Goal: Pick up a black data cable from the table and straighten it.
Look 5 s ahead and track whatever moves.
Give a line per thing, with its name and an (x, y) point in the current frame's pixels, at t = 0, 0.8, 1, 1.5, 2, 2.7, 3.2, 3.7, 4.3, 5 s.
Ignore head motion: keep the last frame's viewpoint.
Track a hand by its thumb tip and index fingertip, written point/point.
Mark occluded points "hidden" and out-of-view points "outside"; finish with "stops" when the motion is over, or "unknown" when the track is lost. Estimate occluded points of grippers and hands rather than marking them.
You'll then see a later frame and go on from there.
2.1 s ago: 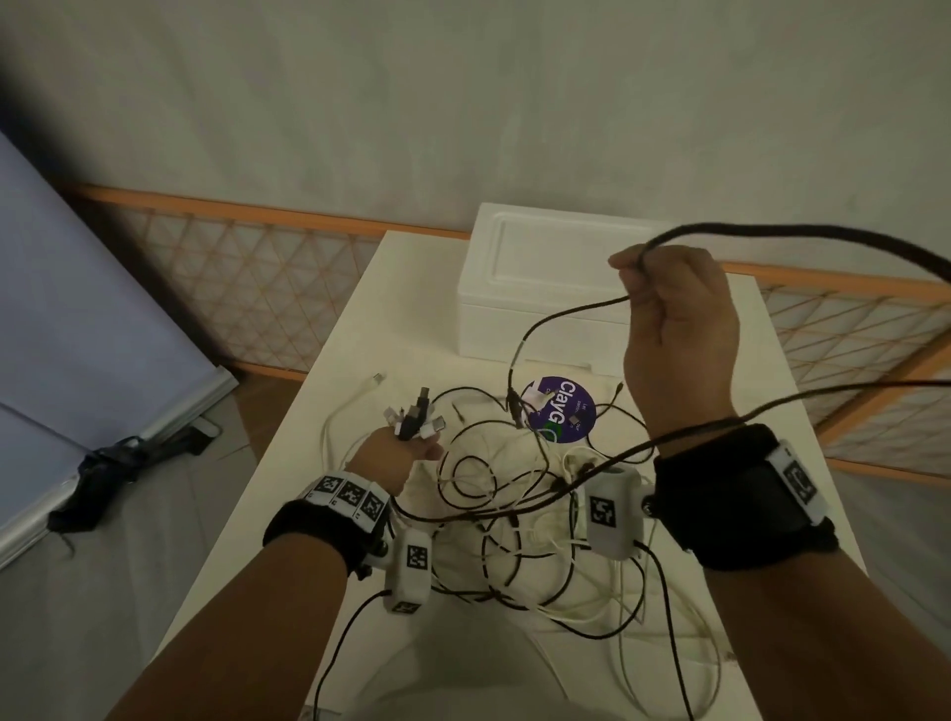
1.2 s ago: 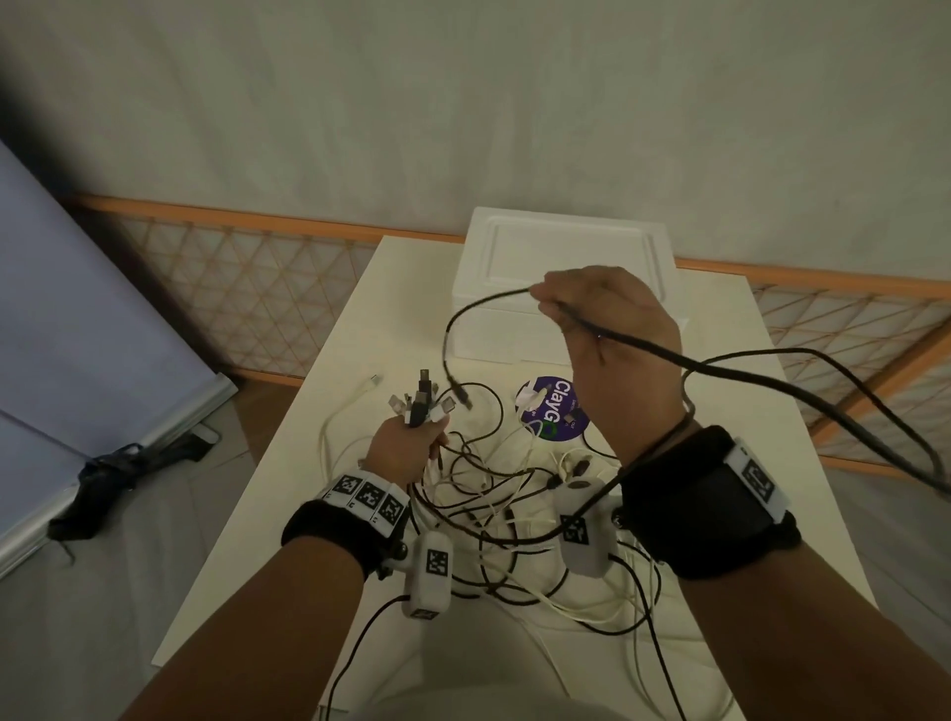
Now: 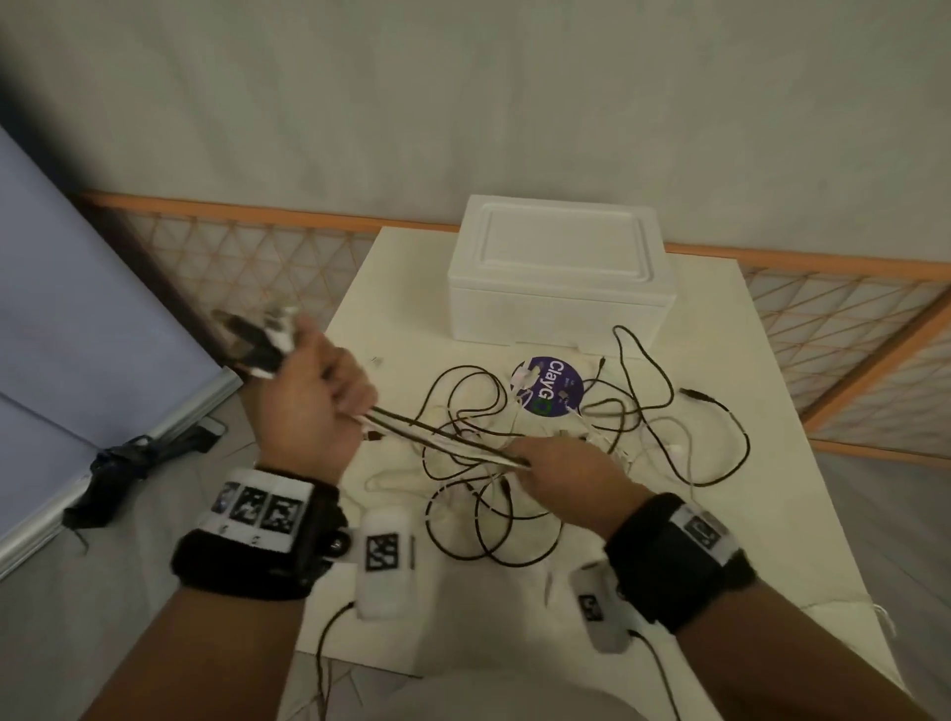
bundle of black and white cables: (409, 431) (477, 502) (467, 520) (420, 493) (408, 490) (577, 536) (537, 515) (514, 512) (548, 627) (482, 542)
left hand: (314, 313)/(321, 364) (272, 400)/(271, 444) (293, 385)/(293, 429) (335, 353)/(341, 405) (331, 362)/(331, 419) (612, 536)/(602, 498) (487, 543)/(508, 529) (445, 531)/(445, 504) (505, 491)/(511, 500) (376, 462)/(391, 499)
right hand: (515, 466)/(507, 463) (752, 504)/(730, 492) (795, 506)/(755, 489) (480, 601)/(451, 488) (437, 524)/(455, 527) (598, 514)/(597, 513) (779, 555)/(767, 550) (900, 608)/(860, 551) (666, 532)/(686, 522) (591, 565)/(592, 563)

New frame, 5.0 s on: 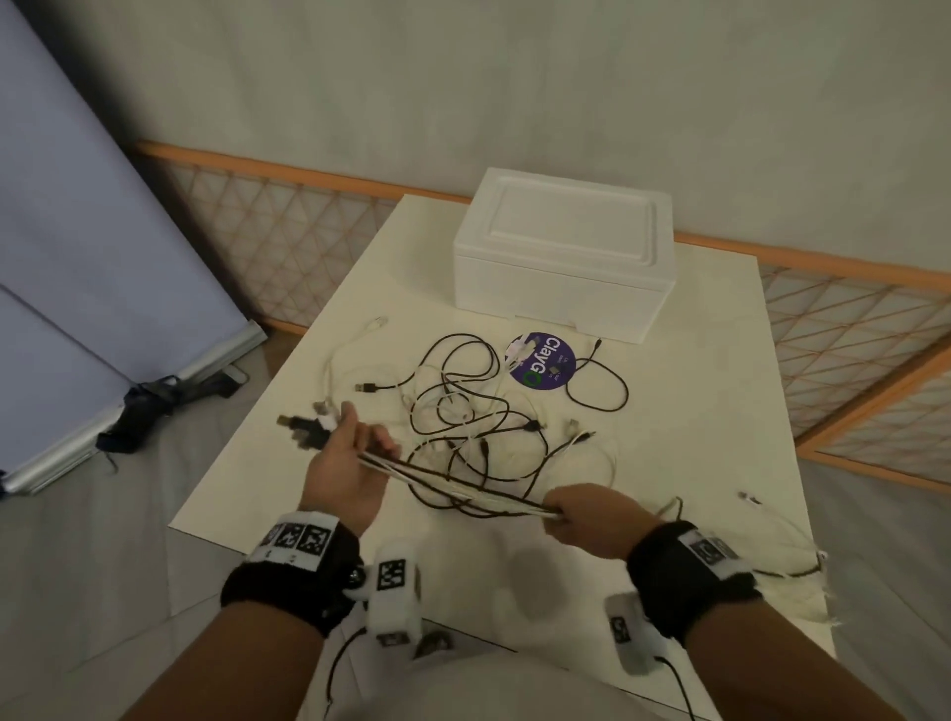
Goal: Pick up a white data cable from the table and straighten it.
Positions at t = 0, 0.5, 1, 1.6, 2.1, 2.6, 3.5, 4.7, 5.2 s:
bundle of black and white cables: (446, 488) (396, 538) (338, 516) (369, 464) (383, 467) (388, 457) (374, 492) (427, 395) (418, 389)
white data cable: (366, 440) (366, 440) (335, 426) (381, 369) (454, 319) (381, 382) (447, 374) (479, 242) (480, 237)
left hand: (356, 402)/(364, 435) (316, 464)/(334, 496) (306, 451)/(310, 476) (345, 392)/(353, 401) (358, 380)/(352, 398) (393, 381)/(401, 385) (377, 381)/(360, 401) (450, 312)/(460, 318) (426, 318)/(452, 313)
right hand: (548, 523)/(551, 524) (412, 442)/(416, 444) (342, 434)/(340, 434) (387, 367)/(384, 362) (476, 295)/(476, 285) (397, 378)/(367, 370) (474, 366)/(475, 365) (448, 338)/(443, 341) (441, 355)/(439, 362)

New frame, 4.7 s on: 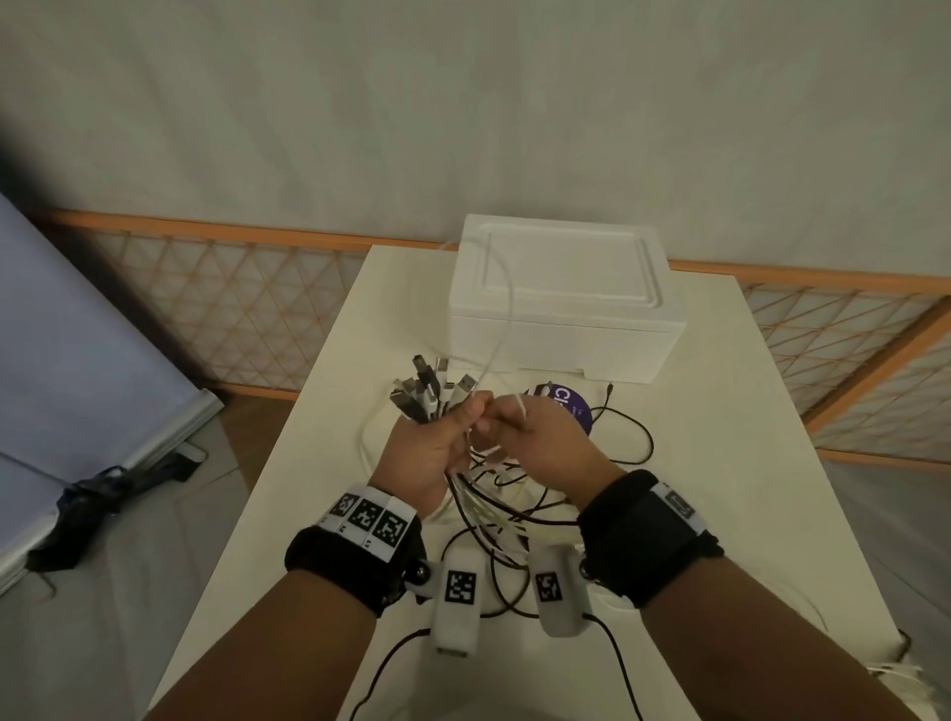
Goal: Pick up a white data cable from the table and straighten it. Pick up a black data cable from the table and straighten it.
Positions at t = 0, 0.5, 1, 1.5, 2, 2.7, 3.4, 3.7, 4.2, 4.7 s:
bundle of black and white cables: (468, 505) (470, 514) (469, 535) (468, 543) (458, 521) (406, 610) (424, 585) (416, 584) (415, 663) (403, 629)
white data cable: (505, 320) (509, 317) (526, 378) (641, 301) (779, 564) (689, 459) hidden hidden hidden hidden
left hand: (479, 401)/(493, 407) (472, 429)/(488, 407) (489, 455)/(484, 454) (429, 432)/(438, 449) (424, 419)/(428, 450) (330, 483)/(338, 503) (428, 465)/(431, 506) (305, 494)/(285, 544) (319, 546)/(332, 579) (339, 527)/(328, 559)
right hand: (479, 429)/(472, 433) (470, 447)/(467, 454) (491, 407)/(492, 399) (641, 324)/(633, 336) (472, 543)/(468, 504) (724, 419)/(765, 469) (397, 618)/(411, 514) (534, 602)/(555, 592) (490, 529)/(499, 528) (409, 495)/(407, 493)

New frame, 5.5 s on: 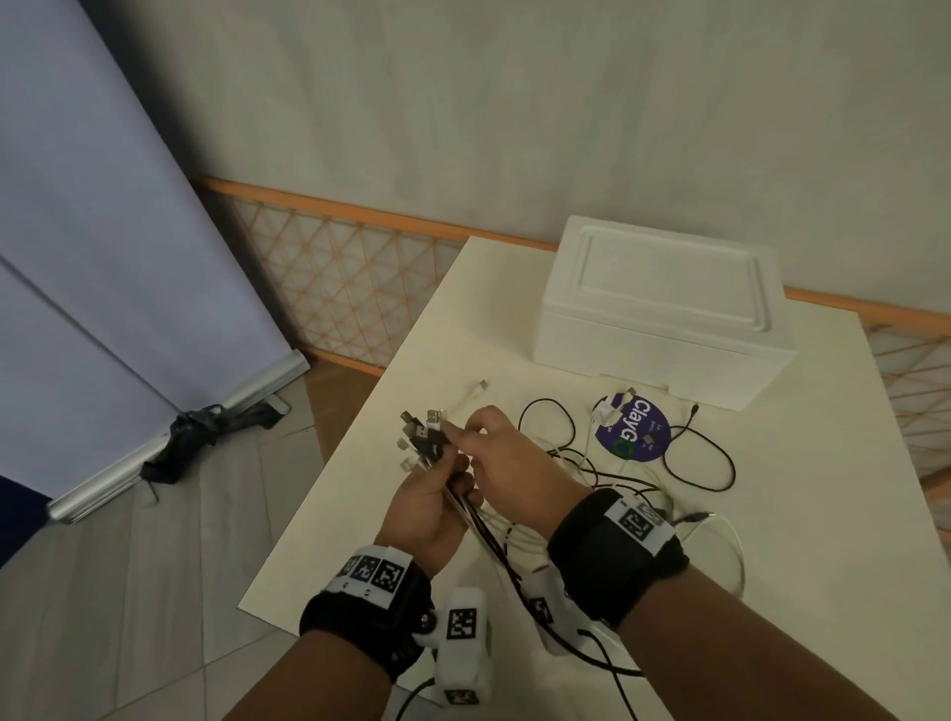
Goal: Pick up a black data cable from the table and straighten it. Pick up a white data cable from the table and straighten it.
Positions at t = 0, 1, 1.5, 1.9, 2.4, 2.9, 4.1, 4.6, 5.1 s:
bundle of black and white cables: (483, 535) (447, 543) (485, 548) (508, 497) (534, 516) (527, 588) (562, 607) (547, 580) (503, 566)
thin black data cable: (538, 431) (494, 489) (505, 457) (541, 417) (572, 344) (692, 321) (756, 282) (828, 368) (798, 573)
left hand: (453, 444)/(466, 436) (383, 439)/(395, 465) (506, 446)/(502, 437) (504, 381)/(502, 377) (571, 421)/(575, 417) (551, 490)/(533, 506) (578, 510)/(567, 511) (504, 449)/(507, 475) (465, 457)/(463, 508)
right hand: (474, 461)/(439, 424) (492, 488)/(495, 491) (497, 423)/(491, 418) (564, 433)/(558, 427) (575, 345)/(575, 347) (739, 241)/(737, 236) (817, 208)/(862, 177) outside/(931, 330) (530, 610)/(522, 569)

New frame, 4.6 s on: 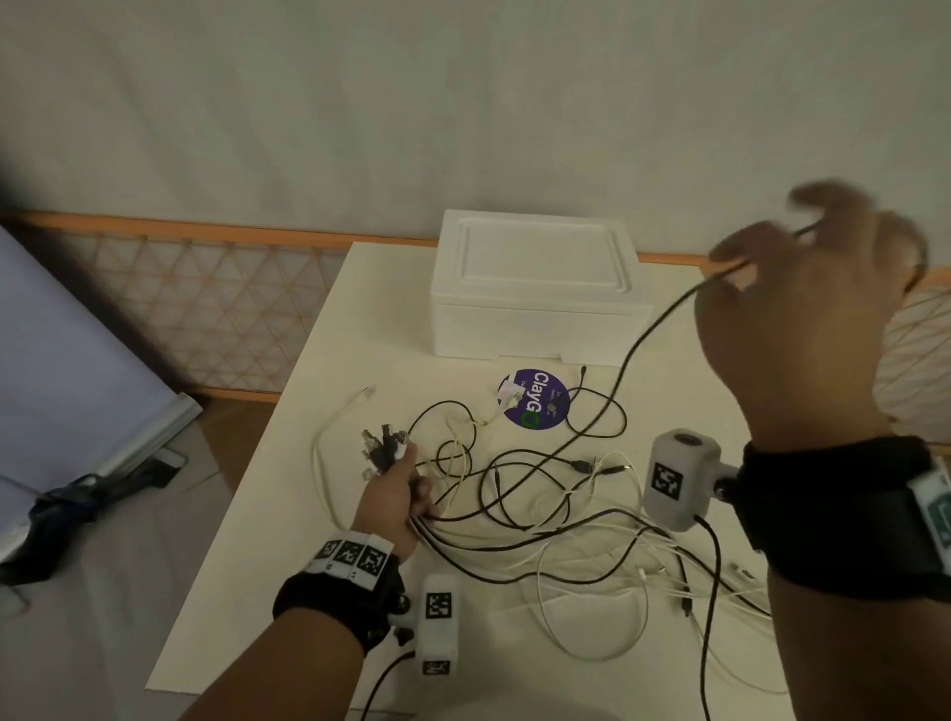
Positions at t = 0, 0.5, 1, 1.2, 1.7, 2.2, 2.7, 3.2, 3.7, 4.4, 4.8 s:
bundle of black and white cables: (475, 557) (430, 556) (435, 603) (420, 610) (395, 595) (421, 532) (425, 538) (435, 555) (426, 562) (513, 587) (535, 593)
thin black data cable: (669, 312) (673, 492) (674, 518) (661, 497) (647, 491) (661, 481) (665, 478) (670, 474) (677, 496) hidden hidden
white data cable: (318, 449) (318, 449) (318, 449) (318, 449) (356, 467) (437, 490) (538, 486) (428, 512) (431, 516) (580, 544) (666, 564)
left hand: (414, 444)/(421, 468) (373, 459)/(378, 509) (317, 545)/(316, 575) (330, 537)/(324, 569) (348, 507)/(362, 528) (350, 448)/(372, 446) (328, 455)/(338, 457) (419, 456)/(420, 469) (373, 459)/(416, 471) (400, 482)/(407, 523) (407, 503)/(405, 552)
right hand: (736, 279)/(720, 265) (464, 590)/(452, 555) (577, 625)/(594, 578) (476, 557)/(496, 522) (403, 476)/(405, 483) (492, 501)/(487, 497) (623, 486)/(637, 495) (420, 511)/(431, 503) (444, 518)/(446, 516) (630, 498)/(672, 533) (688, 483)/(723, 519)

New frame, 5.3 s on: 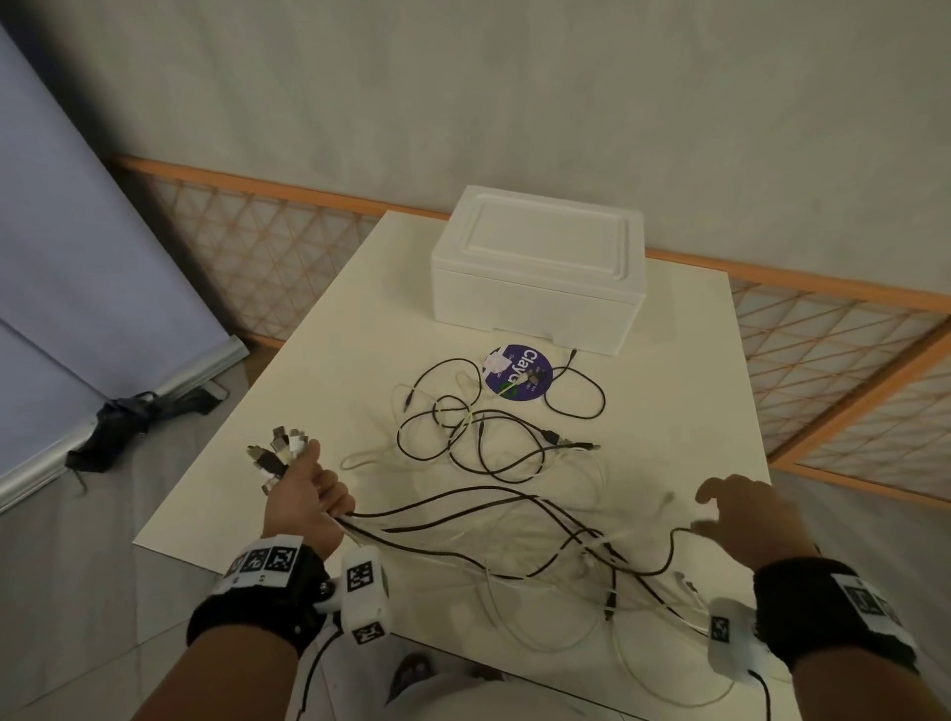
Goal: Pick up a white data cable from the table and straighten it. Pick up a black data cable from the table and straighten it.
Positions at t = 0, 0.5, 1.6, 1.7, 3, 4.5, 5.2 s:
bundle of black and white cables: (468, 528) (452, 501) (476, 489) (478, 493) (468, 515) (438, 491) (453, 509)
black data cable: (505, 446) (505, 446) (499, 421) (492, 433) (494, 471) (572, 498) hidden
left hand: (323, 440)/(310, 480) (397, 408)/(414, 450) (479, 420)/(474, 404) (487, 426)/(479, 422) (498, 436)/(481, 429) (444, 419)/(437, 457) (326, 411)/(313, 445)
right hand: (692, 524)/(700, 500) (485, 530)/(484, 513) (510, 408)/(489, 406) (485, 419)/(465, 412) (484, 420)/(475, 400) (418, 519)/(440, 447) (646, 563)/(646, 543)

